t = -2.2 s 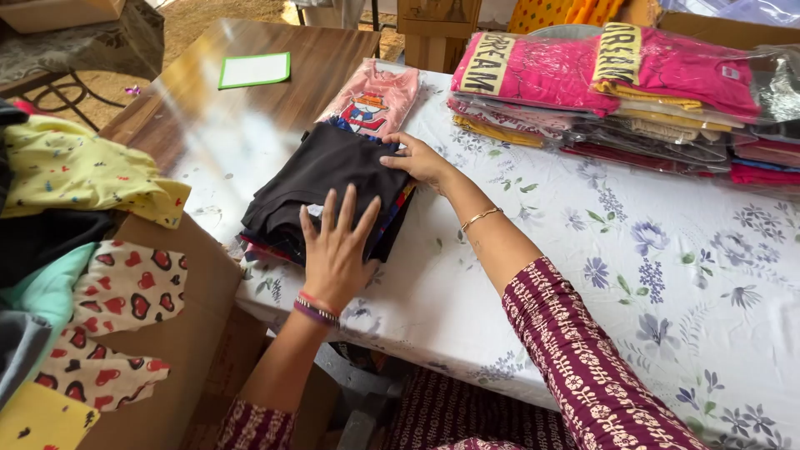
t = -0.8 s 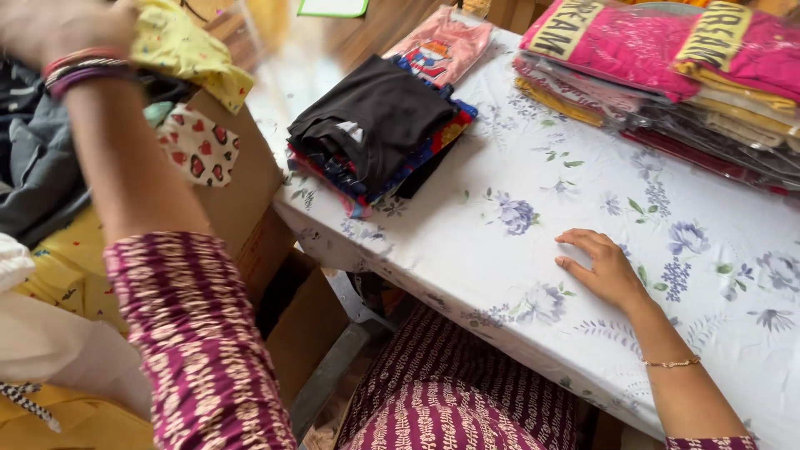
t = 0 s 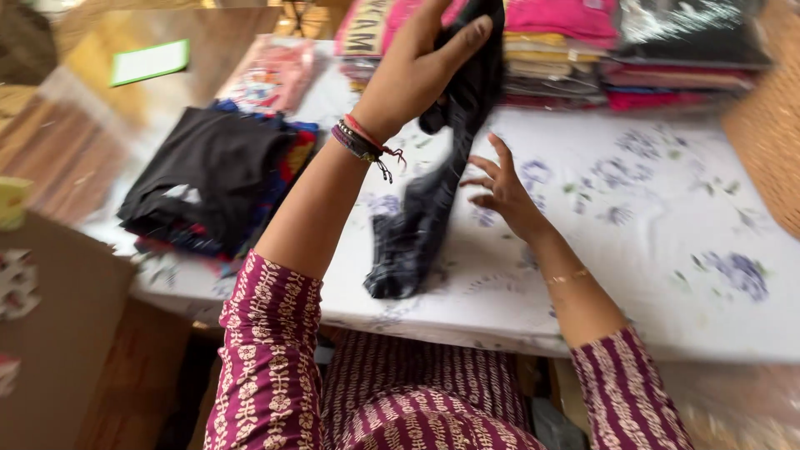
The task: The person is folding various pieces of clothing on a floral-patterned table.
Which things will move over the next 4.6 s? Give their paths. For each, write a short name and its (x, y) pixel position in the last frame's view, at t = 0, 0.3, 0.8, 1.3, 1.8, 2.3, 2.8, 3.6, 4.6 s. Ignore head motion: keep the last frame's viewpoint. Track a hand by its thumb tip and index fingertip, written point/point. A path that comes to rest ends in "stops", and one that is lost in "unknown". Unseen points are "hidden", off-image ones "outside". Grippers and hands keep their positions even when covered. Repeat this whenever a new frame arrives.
dark plaid T-shirt: (438, 175) (515, 222) (485, 204) (405, 193) (456, 216) (457, 189) (466, 184) (480, 181) (488, 193)
left hand: (483, 33)/outside (498, 176)/(496, 128) (433, 137)/(436, 133) (252, 109)/(258, 115) (340, 103)/(339, 104) (363, 112)/(348, 95) (392, 159)/(392, 147) (401, 192)/(408, 160) (356, 200)/(357, 208)
right hand: (478, 191)/(485, 143) (701, 151)/(680, 121) (487, 199)/(489, 159) (566, 205)/(568, 189) (579, 164)/(585, 156) (567, 132)/(579, 119) (574, 193)/(593, 167) (579, 205)/(592, 174) (630, 243)/(627, 239)

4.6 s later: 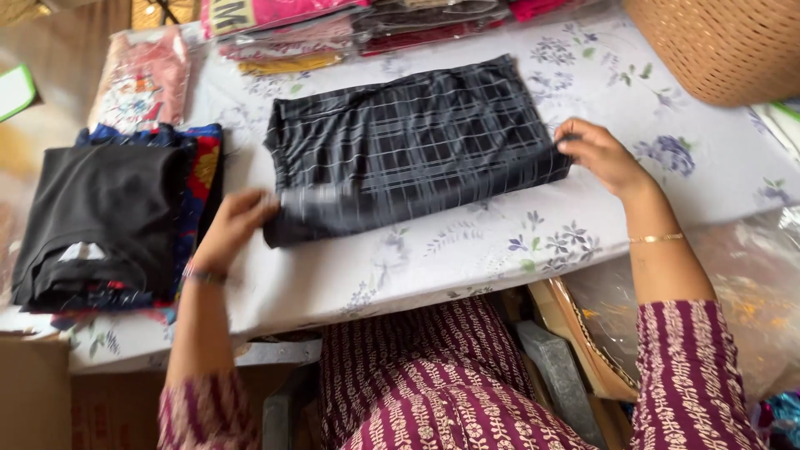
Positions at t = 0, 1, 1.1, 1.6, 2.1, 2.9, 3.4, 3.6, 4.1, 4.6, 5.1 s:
dark plaid T-shirt: (410, 150) (398, 162) (396, 157) (406, 155) (403, 181) (405, 183) (336, 199) (343, 197) (335, 196) (333, 189) (330, 183)
left hand: (275, 203)/(281, 209) (268, 165)/(272, 162) (277, 142)/(280, 138) (275, 108)/(280, 104) (280, 187)/(279, 184) (302, 163)/(284, 141) (262, 139)/(309, 150) (306, 167)/(309, 161) (323, 208)/(310, 161) (312, 257)/(286, 201) (300, 240)/(297, 208)
right hand: (560, 154)/(556, 152) (511, 127)/(513, 117) (502, 106)/(500, 100) (506, 75)/(498, 66) (528, 148)/(521, 121) (517, 127)/(532, 124) (318, 132)/(323, 95) (346, 143)/(352, 100) (374, 177)/(382, 151) (411, 200)/(379, 195) (378, 150)/(376, 148)

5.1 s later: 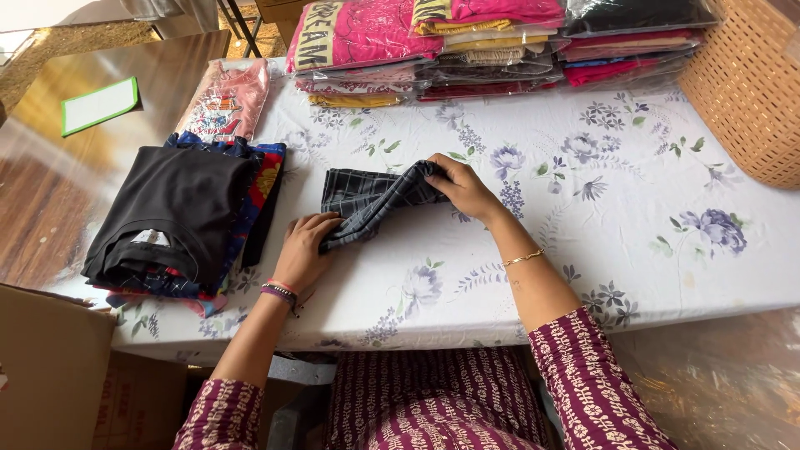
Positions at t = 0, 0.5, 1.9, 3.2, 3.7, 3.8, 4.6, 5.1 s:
dark plaid T-shirt: (378, 202) (418, 211) (157, 231) (133, 219) stops
white heart-print pants: hidden hidden hidden outside outside outside (393, 215) (425, 190)
left hand: (339, 250)/(342, 221) (343, 189)/(350, 185) (150, 279)/(94, 262) outside outside outside (358, 261)/(343, 255) (412, 259)/(414, 255)
right hand: (425, 180)/(423, 178) (467, 152)/(456, 147) (207, 180)/(190, 147) (406, 190)/(408, 180) (402, 196)/(401, 182) (396, 199)/(395, 184) (459, 161)/(460, 162) (457, 163)/(452, 173)

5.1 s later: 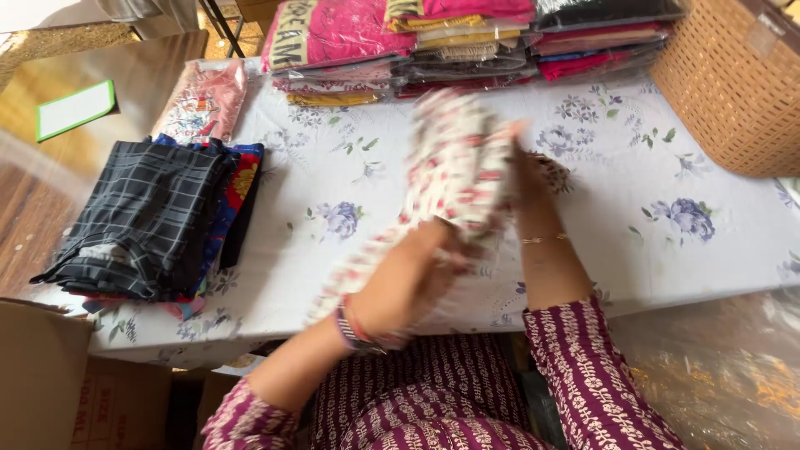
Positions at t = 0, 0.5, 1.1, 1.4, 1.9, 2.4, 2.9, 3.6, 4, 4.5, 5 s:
white heart-print pants: (450, 181) (458, 180) (466, 179) (475, 180) (396, 201) (424, 190) (459, 211) (431, 212) (400, 216) (368, 214) (390, 221)
left hand: (445, 247)/(447, 242) (365, 229)/(356, 213) (308, 180)/(278, 168) (331, 141)/(296, 137) (195, 154)/(164, 119) (201, 142)/(173, 108) (267, 240)/(258, 208) (373, 164)/(392, 169) (394, 199)/(382, 165) (413, 201)/(419, 181) (384, 201)/(367, 177)

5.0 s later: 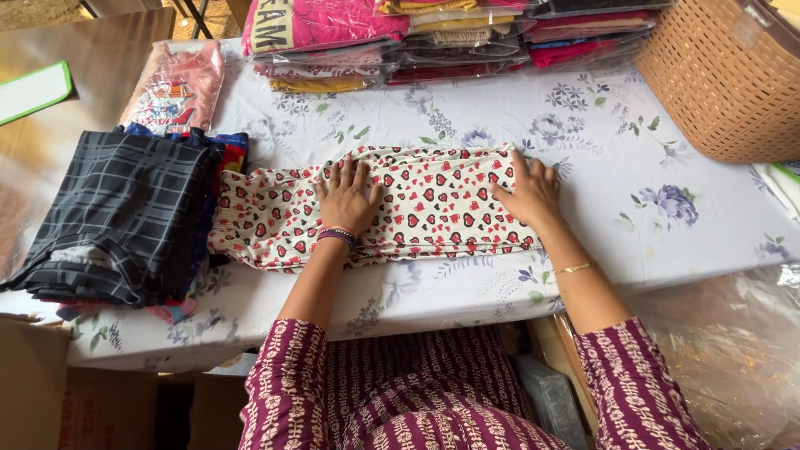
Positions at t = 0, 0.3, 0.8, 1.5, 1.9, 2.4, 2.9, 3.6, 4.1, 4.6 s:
white heart-print pants: (388, 207) (378, 207) (457, 198) (380, 223) (376, 209) (381, 206) (383, 210) (385, 207) (350, 216) (67, 203)
left hand: (381, 186)/(362, 160) (375, 183)/(353, 159) (425, 172)/(401, 150) (333, 198)/(326, 167) (323, 199)/(314, 167) (329, 198)/(302, 162) (394, 199)/(375, 169) (347, 188)/(305, 182) (284, 218)/(240, 180) (32, 283)/outside
right hand: (491, 188)/(514, 150) (505, 193)/(503, 156) (585, 112)/(581, 65) (369, 180)/(376, 128) (424, 272)/(410, 216) (448, 265)/(436, 237) (378, 203)/(386, 172) (417, 199)/(437, 165) (424, 183)/(408, 170) (129, 101)/(100, 102)

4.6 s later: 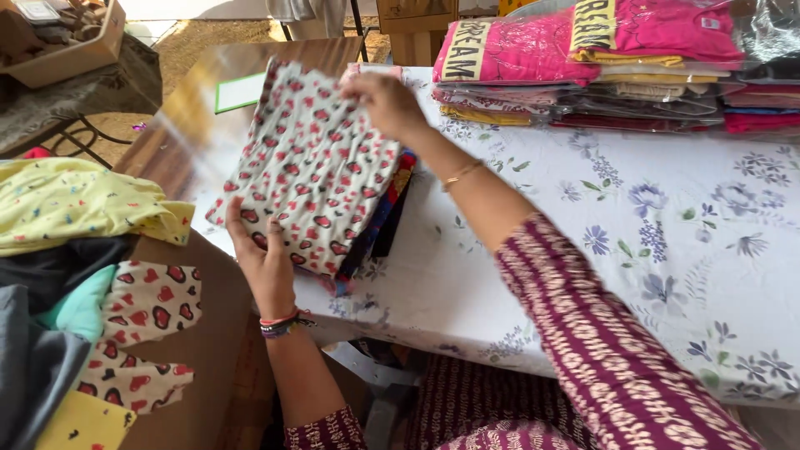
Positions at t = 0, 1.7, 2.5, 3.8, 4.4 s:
black cargo pants: hidden (207, 156) (586, 217) (579, 232) (593, 232)
left hand: (277, 223)/(237, 198) (220, 132)/(208, 105) (543, 290)/(543, 233) (426, 216)/(430, 200) (447, 222)/(440, 211)
right hand: (365, 100)/(346, 98) (527, 234)/(521, 219) (714, 173)/(700, 159) (762, 232)/(789, 202) (679, 239)/(690, 210)

